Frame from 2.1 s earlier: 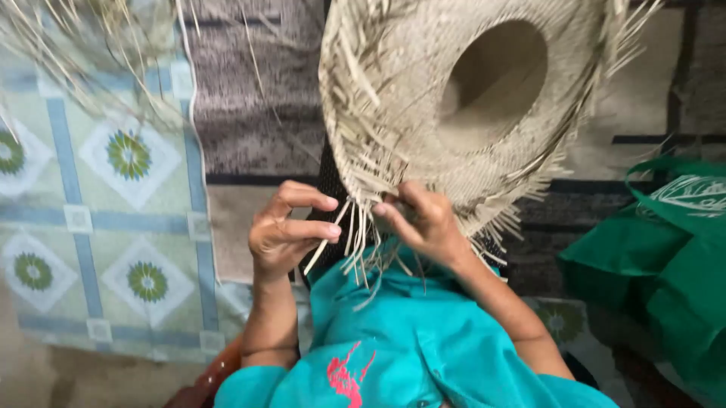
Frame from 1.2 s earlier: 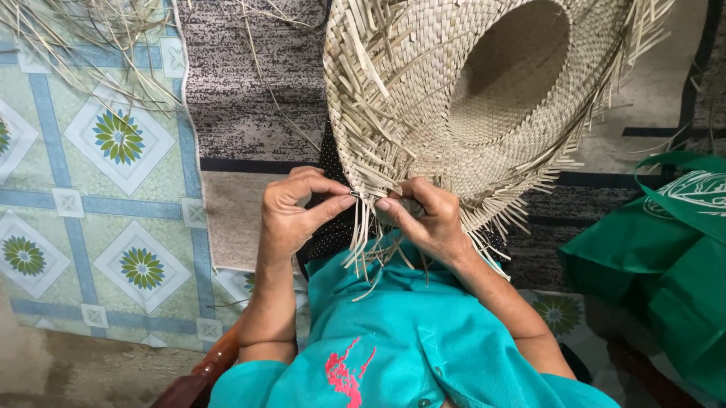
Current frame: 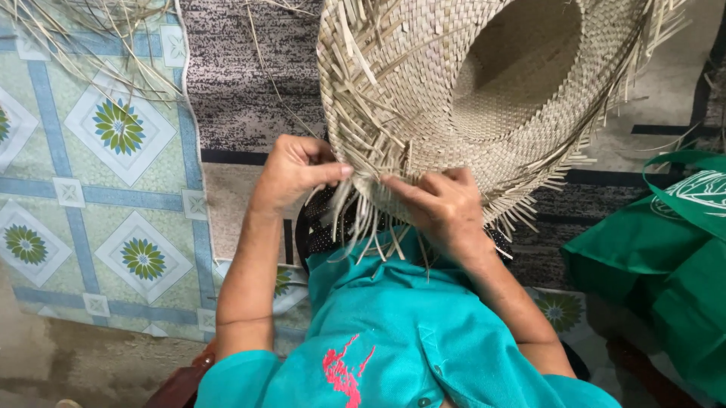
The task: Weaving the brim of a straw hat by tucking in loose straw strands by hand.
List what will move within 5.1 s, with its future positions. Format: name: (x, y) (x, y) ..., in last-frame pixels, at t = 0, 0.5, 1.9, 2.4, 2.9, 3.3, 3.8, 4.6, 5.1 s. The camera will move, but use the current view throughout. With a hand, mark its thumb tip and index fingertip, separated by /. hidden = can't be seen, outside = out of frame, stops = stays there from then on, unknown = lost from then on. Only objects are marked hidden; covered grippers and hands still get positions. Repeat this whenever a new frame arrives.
left hand: (352, 172)/(343, 169) (339, 170)/(342, 166) (355, 162)/(352, 195) (346, 166)/(360, 190) (332, 178)/(348, 183) (342, 214)/(342, 211) (349, 192)/(343, 183) (353, 184)/(334, 162) (352, 169)/(344, 178)
right hand: (401, 190)/(387, 181) (423, 212)/(402, 204) (384, 190)/(369, 189) (380, 192)/(374, 190) (375, 194)/(376, 188) (371, 192)/(374, 189) (371, 193)/(372, 189) (380, 192)/(374, 188) (408, 198)/(385, 191)

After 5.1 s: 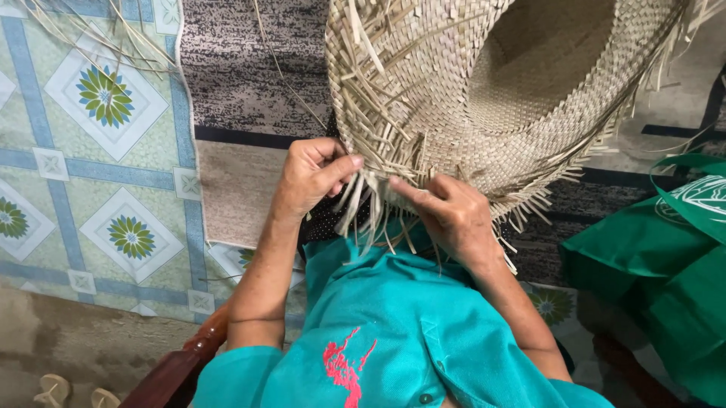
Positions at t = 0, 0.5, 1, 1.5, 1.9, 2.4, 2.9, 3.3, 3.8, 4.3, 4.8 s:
left hand: (361, 159)/(352, 168) (359, 164)/(361, 174) (368, 172)/(366, 180) (372, 162)/(376, 171) (368, 169)/(368, 178) (364, 168)/(362, 189) (358, 169)/(361, 190) (362, 164)/(367, 186) (353, 178)/(354, 182) (346, 180)/(356, 186) (348, 228)/(348, 226)
right hand: (419, 193)/(396, 185) (415, 199)/(396, 192) (413, 195)/(394, 184) (406, 188)/(395, 190) (407, 187)/(391, 185) (405, 187)/(389, 185) (409, 191)/(390, 185) (404, 190)/(381, 181) (410, 192)/(390, 187) (386, 194)/(385, 185) (382, 191)/(385, 184)

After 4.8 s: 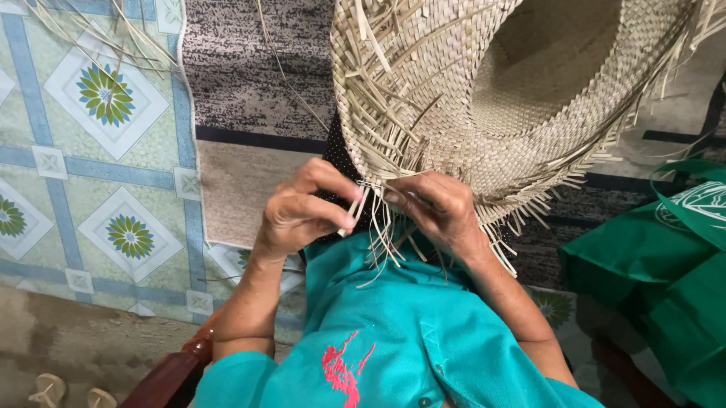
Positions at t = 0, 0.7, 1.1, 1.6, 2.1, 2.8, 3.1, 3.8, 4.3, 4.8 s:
left hand: (352, 230)/(353, 229) (360, 192)/(357, 179) (373, 192)/(367, 180) (369, 180)/(358, 181) (370, 166)/(359, 172) (378, 175)/(372, 183) (381, 167)/(380, 181) (378, 187)/(377, 195) (368, 197)/(367, 213) (367, 201)/(372, 201)
right hand: (387, 194)/(389, 187) (389, 196)/(389, 187) (389, 191)/(387, 184) (401, 194)/(384, 186) (465, 219)/(458, 208) (419, 197)/(400, 190) (414, 193)/(396, 189) (410, 194)/(392, 187) (396, 197)/(391, 192) (397, 195)/(398, 192)

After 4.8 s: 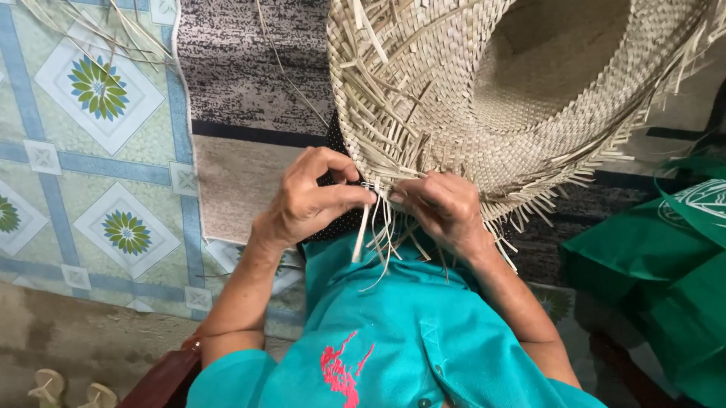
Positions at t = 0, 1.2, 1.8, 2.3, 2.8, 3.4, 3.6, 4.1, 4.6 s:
left hand: (365, 198)/(370, 198) (375, 192)/(374, 175) (372, 181)/(361, 181) (372, 164)/(362, 162) (376, 179)/(370, 175) (381, 170)/(379, 182) (382, 171)/(375, 189) (365, 170)/(362, 186) (344, 186)/(352, 188)
right hand: (396, 192)/(397, 189) (395, 193)/(395, 186) (408, 193)/(392, 184) (482, 232)/(473, 217) (418, 196)/(401, 188) (418, 194)/(400, 190) (415, 191)/(400, 189) (400, 199)/(391, 193) (395, 197)/(403, 192)

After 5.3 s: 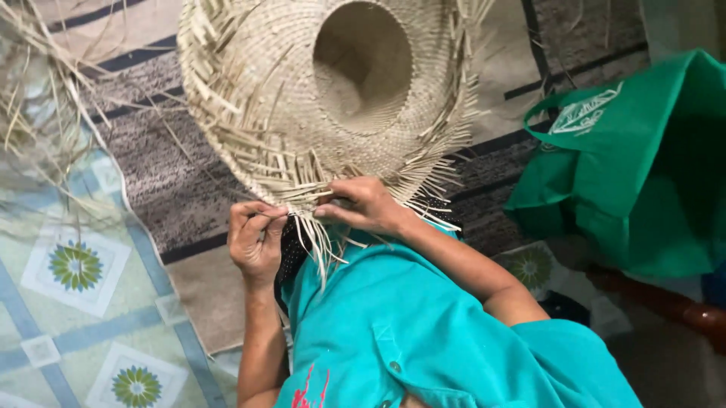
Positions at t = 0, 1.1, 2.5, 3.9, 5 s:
woven straw hat: (338, 77) (335, 83) (333, 87) (336, 95) (335, 97)
left hand: (287, 214)/(284, 210) (291, 217)/(281, 212) (300, 212)/(293, 218) (292, 196)/(297, 215) (282, 214)/(282, 212)

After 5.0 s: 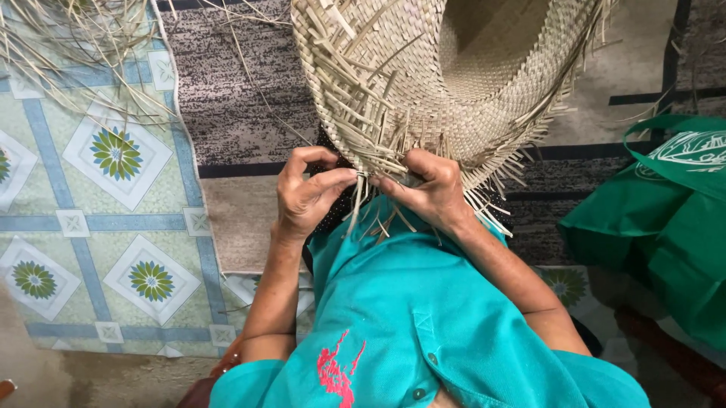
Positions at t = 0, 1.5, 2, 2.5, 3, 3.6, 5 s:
left hand: (350, 174)/(354, 173) (360, 177)/(349, 170) (366, 175)/(346, 172) (363, 170)/(354, 168) (362, 168)/(358, 172) (366, 167)/(365, 178) (362, 158)/(365, 173)
right hand: (381, 177)/(410, 182) (379, 176)/(406, 176) (379, 174)/(406, 177) (392, 169)/(427, 171) (395, 175)/(417, 178) (392, 167)/(417, 179) (382, 166)/(404, 175)

